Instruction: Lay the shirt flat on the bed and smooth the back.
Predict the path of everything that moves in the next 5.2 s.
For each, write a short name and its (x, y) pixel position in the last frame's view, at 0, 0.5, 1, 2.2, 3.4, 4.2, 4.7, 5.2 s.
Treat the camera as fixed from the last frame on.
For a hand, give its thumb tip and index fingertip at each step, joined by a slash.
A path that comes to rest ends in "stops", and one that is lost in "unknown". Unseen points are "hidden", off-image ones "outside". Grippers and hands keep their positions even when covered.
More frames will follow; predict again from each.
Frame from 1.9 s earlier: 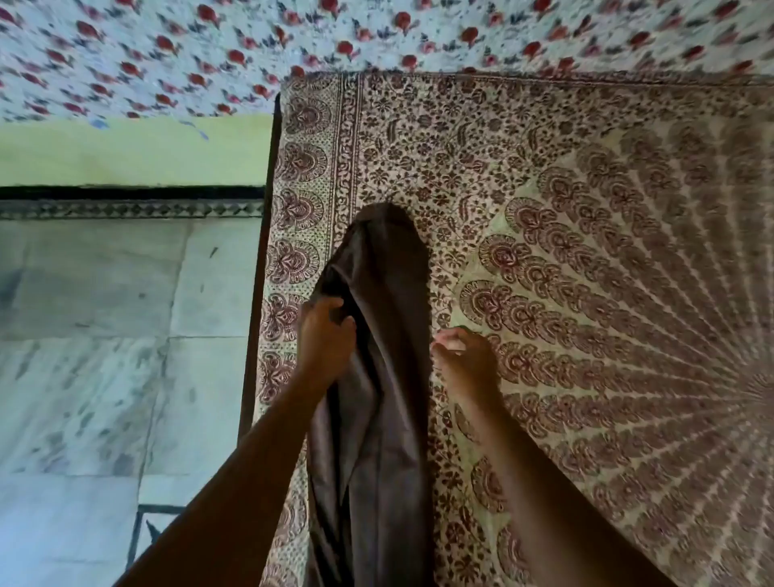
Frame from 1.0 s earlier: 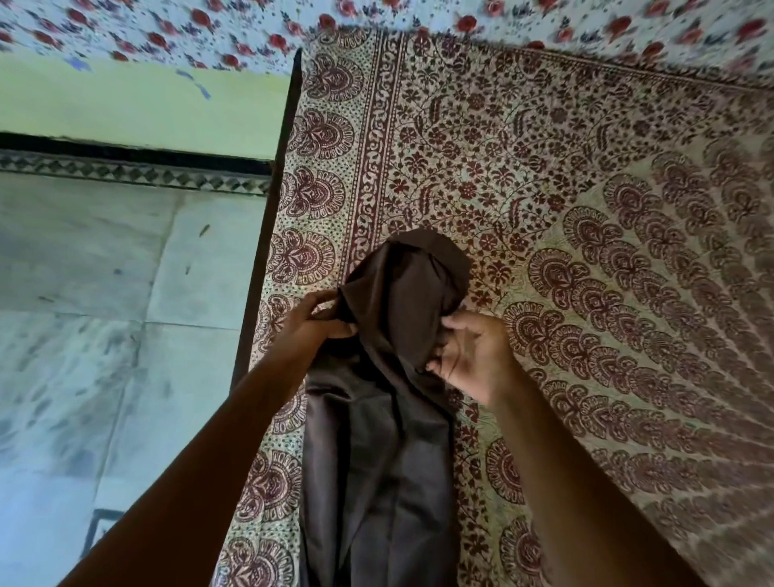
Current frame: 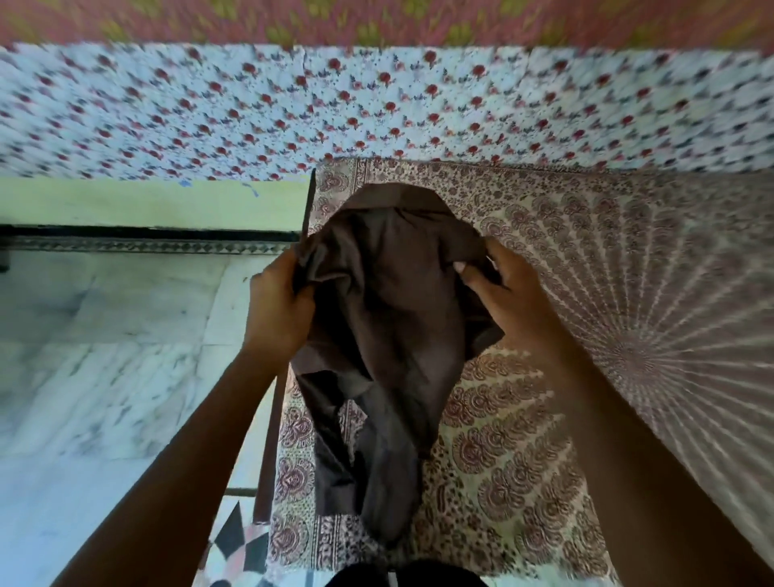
dark brown long-sleeved shirt: (393, 333) (467, 340) (630, 336) (698, 450) (562, 345) (554, 347) (560, 355) (572, 360)
left hand: (305, 283)/(314, 252) (311, 290)/(323, 270) (619, 305)/(614, 277) (690, 339)/(670, 340) (545, 274)/(537, 256) (556, 397)/(536, 368) (525, 443)/(496, 428) (518, 454)/(507, 436)
right hand: (452, 261)/(453, 262) (706, 378)/(743, 417) outside outside (611, 279)/(606, 268) (596, 400)/(601, 375) (666, 459)/(680, 447) (694, 488)/(706, 467)

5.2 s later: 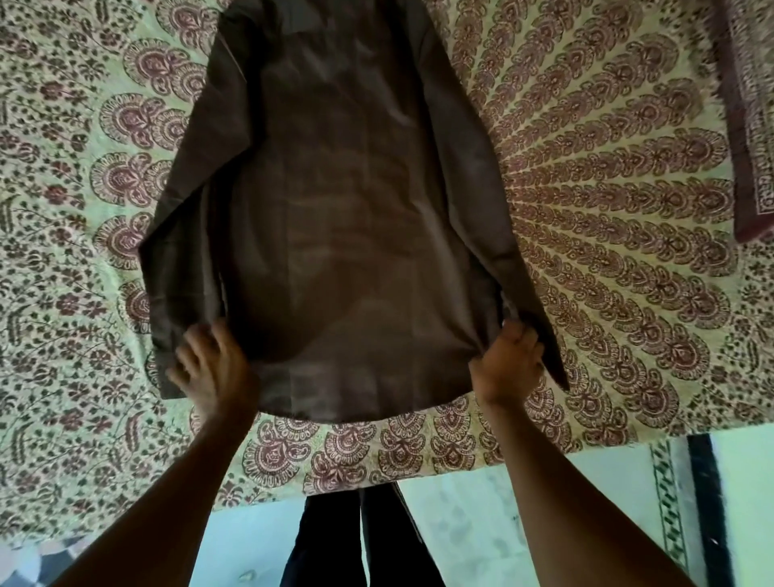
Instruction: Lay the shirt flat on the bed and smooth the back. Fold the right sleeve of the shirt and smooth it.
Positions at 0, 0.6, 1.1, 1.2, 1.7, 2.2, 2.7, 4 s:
dark brown long-sleeved shirt: (351, 206) (341, 220) (341, 220) (341, 220) (341, 220) (341, 220) (341, 220) (367, 175)
left hand: (232, 359)/(214, 336) (235, 372)/(217, 332) (308, 348)/(270, 315) (297, 368)/(252, 333) (361, 372)/(347, 325) (405, 385)/(399, 317) (413, 386)/(412, 305) (546, 146)/(542, 113)
right hand: (486, 362)/(507, 332) (420, 362)/(442, 328) (342, 354)/(358, 306) (349, 391)/(361, 334) (392, 341)/(402, 307) (439, 335)/(437, 305) (459, 349)/(458, 321) (671, 111)/(666, 121)

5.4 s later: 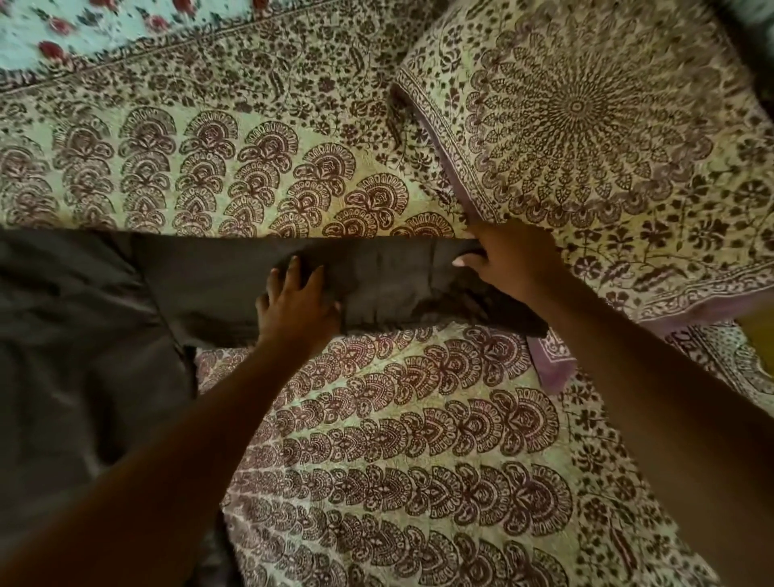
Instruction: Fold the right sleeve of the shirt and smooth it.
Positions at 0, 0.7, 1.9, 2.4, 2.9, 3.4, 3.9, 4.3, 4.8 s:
dark brown long-sleeved shirt: (121, 363) (67, 492) stops
left hand: (338, 304)/(321, 262) (321, 295)/(296, 259) (160, 333)/(143, 294) (148, 405)/(126, 361) (122, 522)/(118, 480) outside outside outside outside
right hand: (459, 258)/(469, 225) (348, 301)/(355, 263) (200, 304)/(215, 264) (160, 308)/(174, 261) (184, 484)/(160, 447) (128, 501)/(110, 440) (133, 552)/(121, 491) outside outside/(169, 585)

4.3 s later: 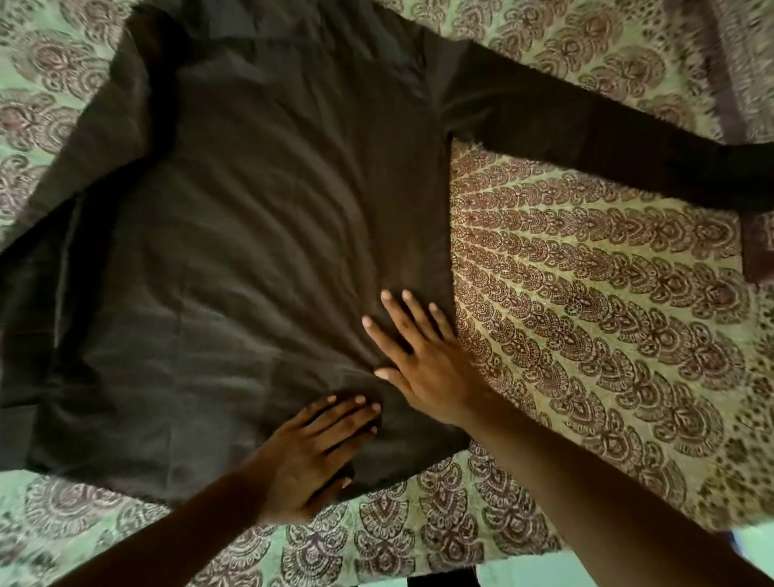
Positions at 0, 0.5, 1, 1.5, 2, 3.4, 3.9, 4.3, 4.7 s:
left hand: (352, 479)/(374, 427) (353, 470)/(355, 451) (360, 439)/(362, 436) (404, 491)/(420, 428) (427, 455)/(442, 399) (291, 390)/(281, 338) (268, 456)/(247, 397) (314, 424)/(307, 364) (295, 484)/(305, 433)
right hand: (380, 368)/(373, 317) (394, 339)/(402, 301) (412, 371)/(424, 327) (453, 438)/(471, 416) (490, 386)/(487, 376) (337, 432)/(341, 373) (331, 369)/(341, 321) (346, 466)/(344, 423) (340, 359)/(361, 318)

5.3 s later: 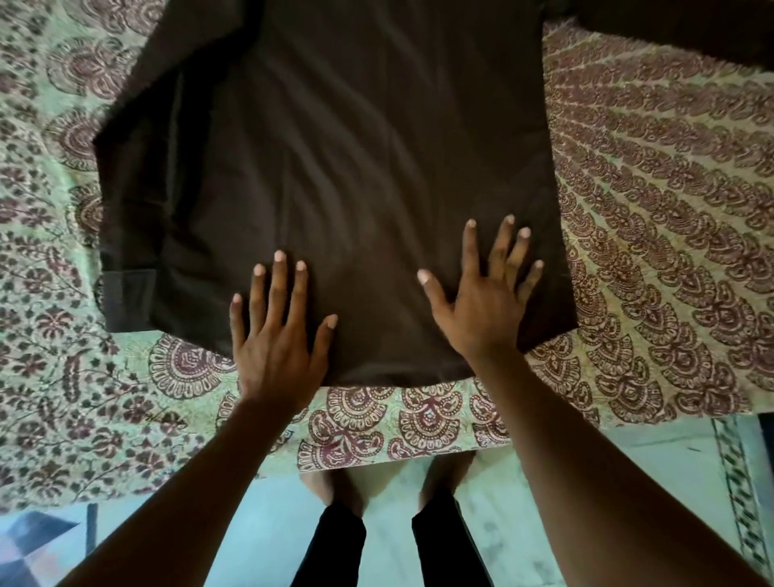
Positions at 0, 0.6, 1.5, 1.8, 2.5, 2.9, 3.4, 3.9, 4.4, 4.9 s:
dark brown long-sleeved shirt: (369, 145) (369, 145) (369, 145) (369, 145) (369, 145) (369, 145) (369, 145) (369, 145) (369, 145) (345, 124)
left hand: (327, 315)/(295, 267) (248, 317)/(212, 267) (204, 277)/(195, 229) (212, 240)/(210, 195) (205, 161)/(207, 119) (206, 119)/(204, 82) (186, 81)/(176, 40) (191, 111)/(187, 70) (166, 217)/(161, 156) (113, 212)/(84, 160)
right hand: (427, 272)/(472, 227) (317, 278)/(349, 221) (262, 355)/(260, 295) (276, 227)/(306, 180) (265, 202)/(297, 163) (277, 199)/(286, 150) (229, 223)/(215, 177) (224, 264)/(219, 211) (215, 298)/(234, 254) (191, 287)/(212, 272)

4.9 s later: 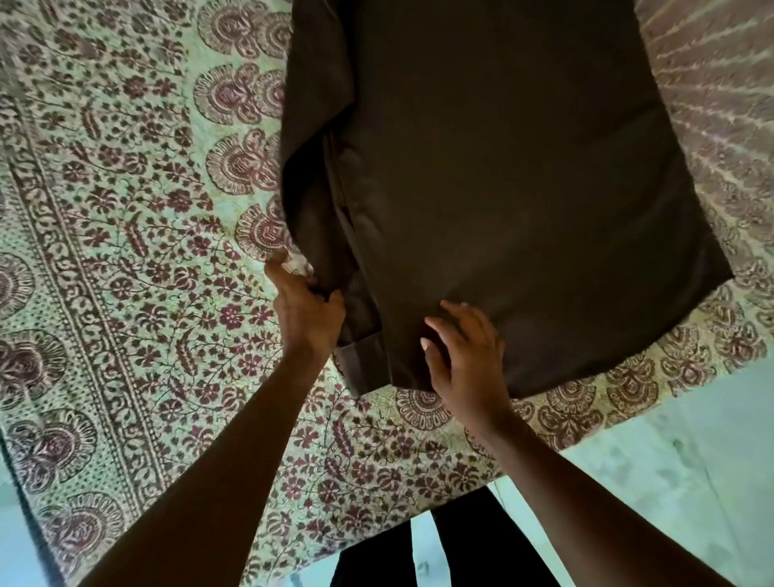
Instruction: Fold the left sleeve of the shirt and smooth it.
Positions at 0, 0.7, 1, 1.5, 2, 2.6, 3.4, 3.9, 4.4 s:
dark brown long-sleeved shirt: (502, 157) (499, 148) (490, 139) (505, 133) (484, 124) (400, 107) (363, 88) (434, 79) (434, 79)
left hand: (333, 294)/(295, 256) (266, 282)/(272, 275) (213, 210)/(239, 198) (230, 182)/(229, 200) (118, 215)/(109, 216) outside (26, 188)/(10, 148) (52, 137)/(13, 97) (187, 83)/(156, 35)
right hand: (427, 339)/(428, 320) (291, 188)/(303, 165) (262, 142)/(254, 137) (292, 62)/(287, 76) (272, 110)/(266, 129) (109, 176)/(143, 188) (121, 152)/(136, 154) (152, 102)/(155, 69) (282, 41)/(307, 14)

